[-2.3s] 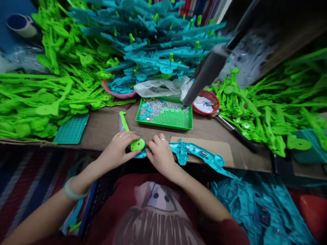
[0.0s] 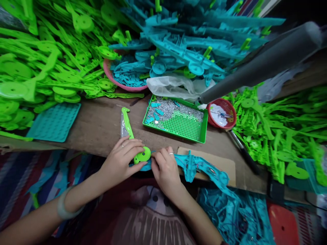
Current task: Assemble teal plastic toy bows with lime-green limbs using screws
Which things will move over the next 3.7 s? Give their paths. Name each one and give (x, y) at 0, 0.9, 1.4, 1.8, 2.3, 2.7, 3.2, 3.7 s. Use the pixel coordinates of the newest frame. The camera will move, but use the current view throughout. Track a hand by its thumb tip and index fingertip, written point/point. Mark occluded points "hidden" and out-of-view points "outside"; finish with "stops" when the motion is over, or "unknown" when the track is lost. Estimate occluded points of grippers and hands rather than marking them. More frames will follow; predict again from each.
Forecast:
teal plastic bow body: (190, 165) (190, 166) (190, 166) (190, 166) (190, 167) (190, 167) (180, 161) (185, 160)
left hand: (143, 159)/(145, 152) (144, 159)/(145, 152) (143, 159)/(145, 152) (144, 160)/(143, 156) (143, 161)/(144, 158) (145, 161)/(145, 156) (153, 168)/(157, 161) (151, 169)/(157, 164)
right hand: (153, 157)/(151, 160) (153, 156)/(153, 161) (154, 155)/(153, 157) (155, 155)/(153, 157) (153, 158)/(152, 161) (155, 158)/(153, 160) (171, 161)/(168, 161) (159, 158)/(159, 162)

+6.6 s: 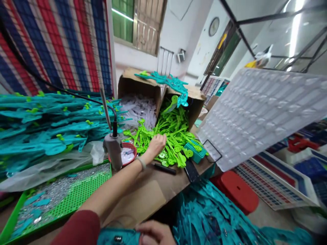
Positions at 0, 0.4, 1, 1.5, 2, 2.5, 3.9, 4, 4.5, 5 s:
lime-green hollow limb half: hidden (101, 216) (15, 232) outside outside outside outside outside outside outside
left hand: (168, 140)/(168, 135) (82, 181)/(77, 168) (47, 230)/(59, 207) outside outside outside outside outside outside outside
right hand: (143, 227)/(135, 223) (145, 188)/(144, 186) (82, 220)/(80, 212) outside outside outside outside outside outside outside

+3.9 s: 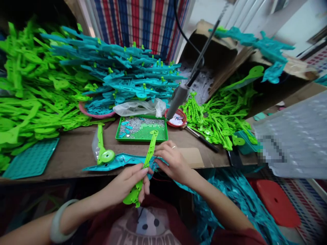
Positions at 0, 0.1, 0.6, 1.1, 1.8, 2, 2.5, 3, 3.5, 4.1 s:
lime-green hollow limb half: (145, 167) (143, 166) (147, 166) (150, 165) (151, 169) (151, 169) (154, 165) (159, 160) stops
left hand: (149, 169)/(150, 177) (149, 169)/(147, 180) (149, 170)/(149, 182) (151, 171)/(151, 179) (153, 174)/(159, 179) (152, 174)/(161, 177) (154, 169)/(156, 174) (160, 162)/(159, 170) (156, 163)/(156, 165) (155, 164)/(154, 165)
right hand: (157, 162)/(154, 159) (155, 164)/(153, 164) (156, 157)/(153, 160) (159, 160)/(157, 163) (162, 158)/(160, 161) (163, 157)/(162, 161) (163, 161)/(158, 165) (165, 158)/(162, 159) (166, 160)/(166, 156) (165, 159)/(164, 158)

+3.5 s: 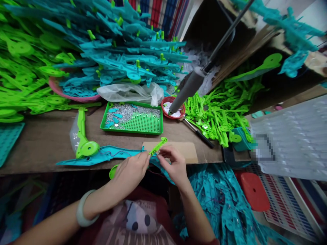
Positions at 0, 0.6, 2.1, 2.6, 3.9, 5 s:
teal plastic bow body: (142, 152) (142, 152) (142, 152) (142, 152) (142, 152) (128, 150)
lime-green hollow limb half: (149, 155) (148, 155) (157, 154) (172, 132) (188, 137) (175, 145)
left hand: (147, 158)/(147, 160) (145, 159)/(145, 159) (156, 158)/(154, 168) (158, 142)/(154, 127) (182, 164)/(176, 139) (159, 153)/(159, 154)
right hand: (159, 156)/(158, 152) (157, 155)/(156, 154) (162, 152)/(164, 143) (182, 143)/(183, 135) (214, 125)/(211, 125) (184, 137)/(185, 135)

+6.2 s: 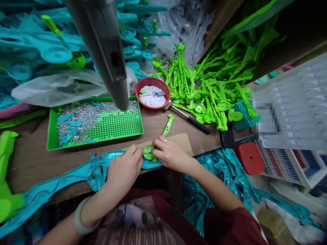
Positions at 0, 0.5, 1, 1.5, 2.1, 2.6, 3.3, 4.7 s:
teal plastic bow body: (96, 171) (97, 171) (98, 163) (99, 166) (95, 169) (93, 168) (92, 167) hidden
clear plastic blade insert: hidden hidden hidden (186, 29) (175, 125) (170, 140) (171, 141) (163, 141)
left hand: (139, 155)/(139, 159) (142, 164)/(141, 161) (140, 167)/(141, 162) (135, 168)/(141, 158) (139, 168)/(143, 158) (137, 167)/(145, 158) (134, 168)/(145, 158) unknown
right hand: (154, 153)/(156, 156) (147, 163)/(145, 158) (188, 51)/(184, 53) (183, 35)/(184, 40) (187, 139)/(189, 140) (162, 149)/(163, 146) (160, 149)/(164, 147) (238, 52)/(231, 54)

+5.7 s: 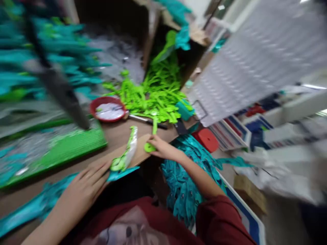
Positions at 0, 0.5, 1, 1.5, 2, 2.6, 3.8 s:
teal plastic bow body: (54, 193) (41, 205) (42, 203) (43, 203) (43, 202) (42, 201) (38, 199)
lime-green hollow limb half: (126, 151) hidden hidden hidden (118, 149) (118, 149) (124, 149)
clear plastic blade insert: (132, 148) (132, 145) (133, 140) (133, 141) (131, 149) (129, 149) (136, 152)
lime-green limb cover half: (154, 133) (125, 148) (123, 147) (124, 147) (123, 149) (122, 149) (128, 150)
left hand: (107, 185)/(111, 177) (104, 183)/(107, 175) (102, 184)/(108, 176) (99, 186)/(111, 177) (93, 190)/(110, 180) (94, 189)/(109, 181) (129, 157)/(133, 155)
right hand: (148, 154)/(144, 146) (115, 175)/(114, 162) (114, 175)/(113, 161) (112, 178)/(115, 163) (126, 129)/(131, 132) (121, 127)/(124, 130) (133, 128)/(130, 132)

